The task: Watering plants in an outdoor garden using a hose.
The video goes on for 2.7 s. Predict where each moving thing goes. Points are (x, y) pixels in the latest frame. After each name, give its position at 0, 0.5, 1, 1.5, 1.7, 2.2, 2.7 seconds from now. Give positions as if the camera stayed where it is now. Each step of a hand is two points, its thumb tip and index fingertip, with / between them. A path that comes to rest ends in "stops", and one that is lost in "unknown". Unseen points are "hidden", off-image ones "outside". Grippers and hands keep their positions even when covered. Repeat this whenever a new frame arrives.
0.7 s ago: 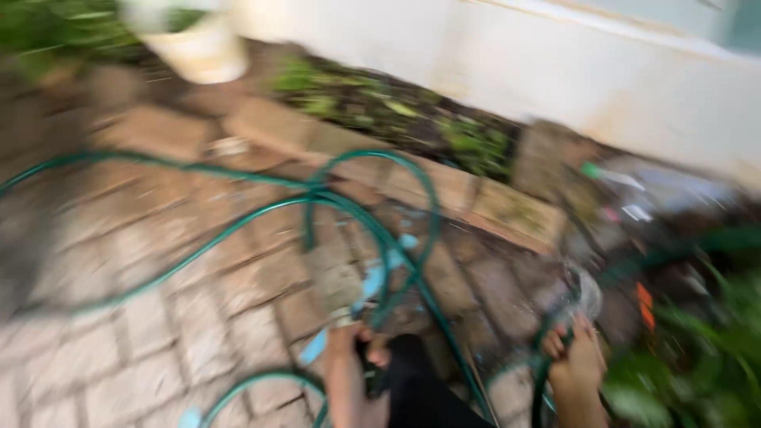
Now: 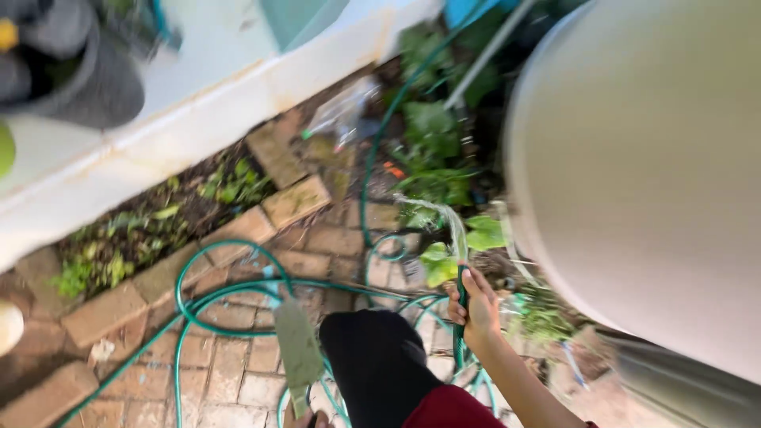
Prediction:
green garden hose: (461, 303) (552, 401) outside outside outside outside outside
right hand: (466, 276)/(460, 267) (557, 355)/(541, 343) outside outside outside outside outside

